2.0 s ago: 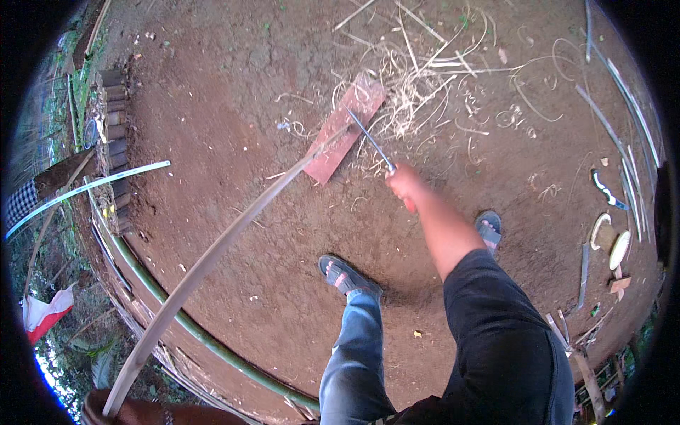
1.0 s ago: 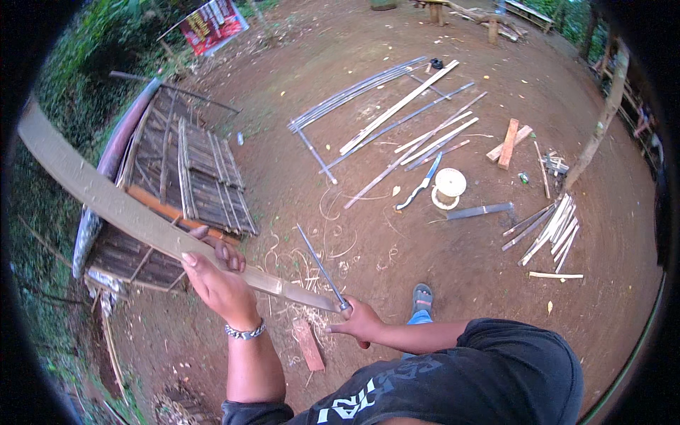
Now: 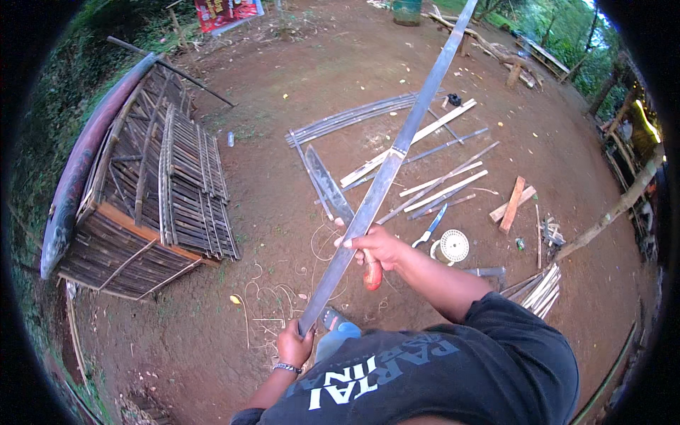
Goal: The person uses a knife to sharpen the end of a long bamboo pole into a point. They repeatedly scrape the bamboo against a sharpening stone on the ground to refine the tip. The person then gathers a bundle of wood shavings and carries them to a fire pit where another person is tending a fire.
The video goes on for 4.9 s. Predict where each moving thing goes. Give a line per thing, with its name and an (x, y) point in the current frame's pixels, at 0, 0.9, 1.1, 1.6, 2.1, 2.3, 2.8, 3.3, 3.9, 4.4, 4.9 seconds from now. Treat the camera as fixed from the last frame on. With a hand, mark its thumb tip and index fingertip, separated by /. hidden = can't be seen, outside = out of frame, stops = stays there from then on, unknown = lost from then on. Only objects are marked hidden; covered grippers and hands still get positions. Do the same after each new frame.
machete with red handle: (344, 212) (368, 103) (374, 96) (377, 95) (377, 100) (377, 100) (380, 118) (411, 181) (431, 194) (462, 244) (448, 254)
long split bamboo strip: (397, 154) (370, 106) (373, 100) (383, 93) (385, 89) (384, 89) (389, 101) (395, 120) (417, 115) (410, 103) (410, 103)
left hand: (317, 329)/(303, 326) (277, 232)/(283, 239) (283, 224)/(287, 226) (285, 228)/(289, 230) (282, 235)/(286, 235) (280, 237)/(283, 234) (288, 223)/(285, 220) (305, 222)/(311, 224) (352, 163)/(354, 169) (311, 229)/(307, 229) (321, 213)/(313, 218)
right hand: (350, 245)/(341, 226) (359, 122)/(361, 117) (366, 113)/(367, 107) (369, 111)/(369, 107) (367, 120)/(367, 112) (366, 119)/(366, 112) (370, 134)/(371, 126) (397, 192)/(402, 190) (421, 205)/(424, 206) (453, 257)/(455, 254) (449, 266)/(451, 266)

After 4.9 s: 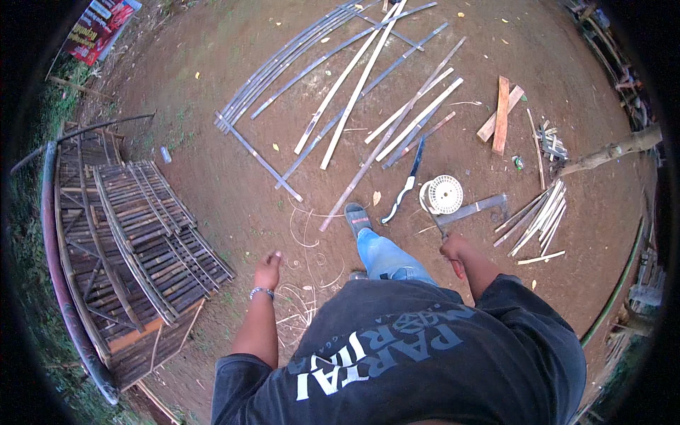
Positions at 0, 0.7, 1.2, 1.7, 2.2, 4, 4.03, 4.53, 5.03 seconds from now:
machete with red handle: (442, 234) (456, 270) (421, 232) (431, 250) (423, 248) (340, 416) (341, 418) (348, 419) (382, 394)
long split bamboo strip: (391, 131) (391, 131) (391, 131) (364, 153) (375, 145) outside outside outside outside
left hand: (281, 255)/(277, 256) (337, 314)/(331, 313) (337, 213)/(333, 210) (334, 221)/(329, 217) (336, 223)/(332, 217) unknown
right hand: (445, 251)/(448, 246) (457, 289)/(459, 287) (422, 245)/(426, 242) (429, 261)/(435, 258) (422, 263)/(426, 262) (376, 409)/(361, 411) (373, 412)/(358, 415) (375, 419)/(355, 413) (397, 403)/(389, 390)

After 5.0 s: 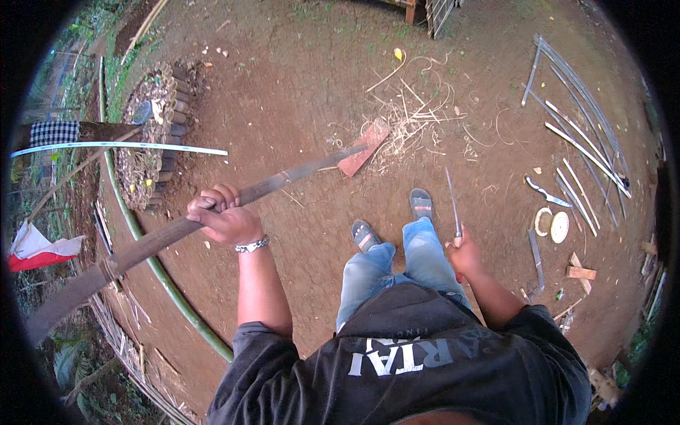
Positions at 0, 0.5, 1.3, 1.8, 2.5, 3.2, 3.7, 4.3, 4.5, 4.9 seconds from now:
machete with red handle: (456, 218) (370, 170) (351, 159) (348, 164) (303, 211) (302, 225) (310, 207) (296, 235) (299, 245) (318, 215)
long split bamboo strip: (244, 195) (291, 188) (296, 200) (293, 200) (283, 233) (292, 241) (288, 232) (293, 236) stops
left hand: (186, 219)/(211, 205) (216, 223)/(236, 219) (215, 210)/(237, 212) (203, 227)/(233, 220) (248, 238)/(266, 229) (265, 245)/(283, 226) (254, 240)/(274, 222) (261, 245)/(280, 230) (263, 253)/(280, 237) (260, 244)/(278, 229)
right hand: (448, 245)/(465, 225) (379, 191)/(385, 186) (366, 174)/(365, 172) (367, 185)/(366, 183) (345, 224)/(343, 218) (345, 226)/(348, 221) (343, 228)/(344, 219) (342, 240)/(341, 230) (345, 250)/(343, 238) (352, 233)/(354, 227)

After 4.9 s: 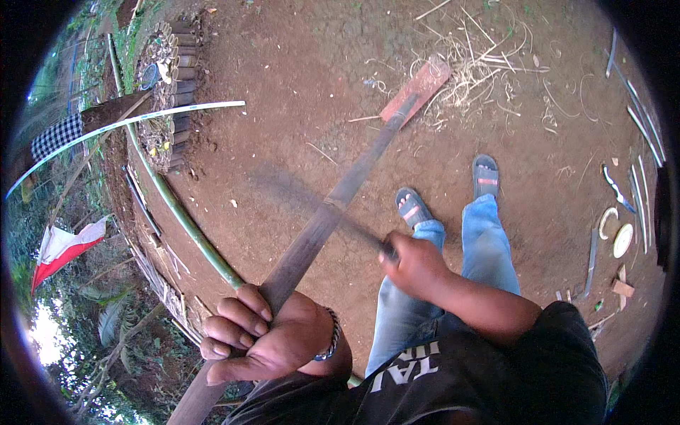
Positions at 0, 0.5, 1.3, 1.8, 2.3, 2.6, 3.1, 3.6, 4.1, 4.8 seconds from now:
machete with red handle: (338, 218) (481, 154) (350, 165) (328, 200) (381, 127) (379, 132) (432, 105) (451, 117) (473, 146) (423, 134)
long split bamboo strip: (297, 258) (245, 213) (282, 214) (290, 212) (298, 181) (302, 171) (299, 172) (301, 166) (277, 190) (249, 202)
left hand: (205, 381)/(230, 351) (147, 329)/(133, 268) (176, 352)/(186, 312) (178, 361)/(191, 322) (133, 333)/(161, 301) (117, 315)/(141, 294) (92, 301)/(105, 278) (105, 294)/(127, 267) (125, 307)/(121, 277) (137, 315)/(150, 291)
right hand: (386, 251)/(392, 240) (475, 197)/(481, 192) (390, 200)/(390, 188) (394, 205)/(390, 194) (418, 153)/(414, 146) (418, 149)/(413, 141) (447, 128)/(446, 124) (459, 135)/(459, 133) (477, 179)/(478, 178) (439, 177)/(442, 171)

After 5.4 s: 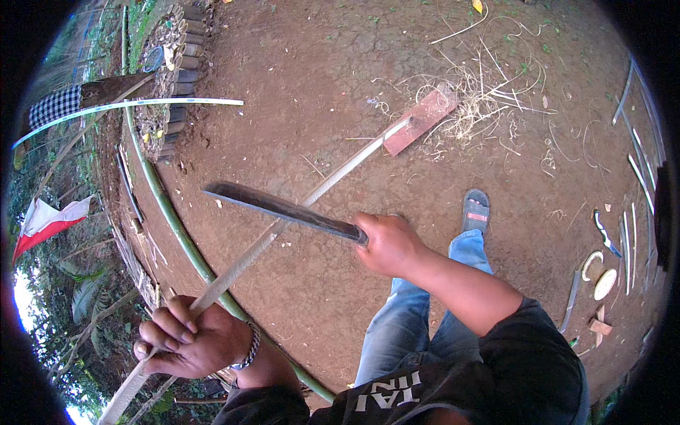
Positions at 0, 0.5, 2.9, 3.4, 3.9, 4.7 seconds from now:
machete with red handle: (308, 218) (362, 184) (398, 135) (377, 147) (383, 146) (424, 142)
long split bamboo strip: (253, 252) (274, 248) hidden (279, 188) stops
left hand: (144, 373)/(146, 350) (158, 383)/(165, 362) unknown
right hand: (359, 243)/(359, 228) (397, 226)/(398, 216) (426, 159)/(424, 154) (406, 169)/(403, 162) (413, 165)/(409, 160) (436, 166)/(435, 162)

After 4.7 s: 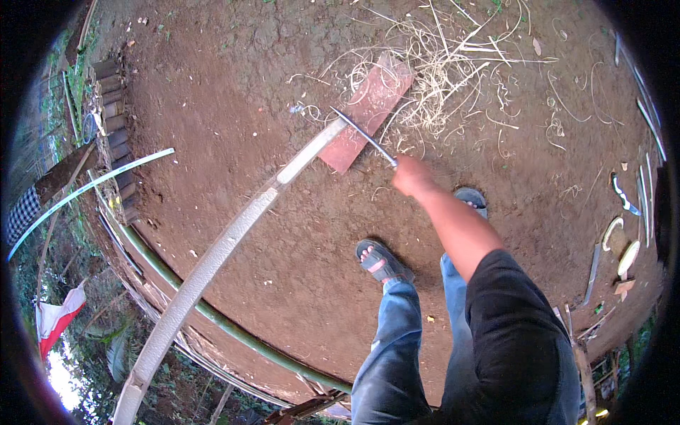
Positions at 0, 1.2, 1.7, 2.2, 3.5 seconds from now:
machete with red handle: (376, 145) (384, 163) (258, 316) (242, 405) (445, 193)
long split bamboo strip: (215, 258) (193, 295) outside outside outside
right hand: (399, 174)/(397, 168) (398, 200)/(404, 191) (328, 380)/(335, 358) (310, 423)/(311, 406) (451, 233)/(454, 225)

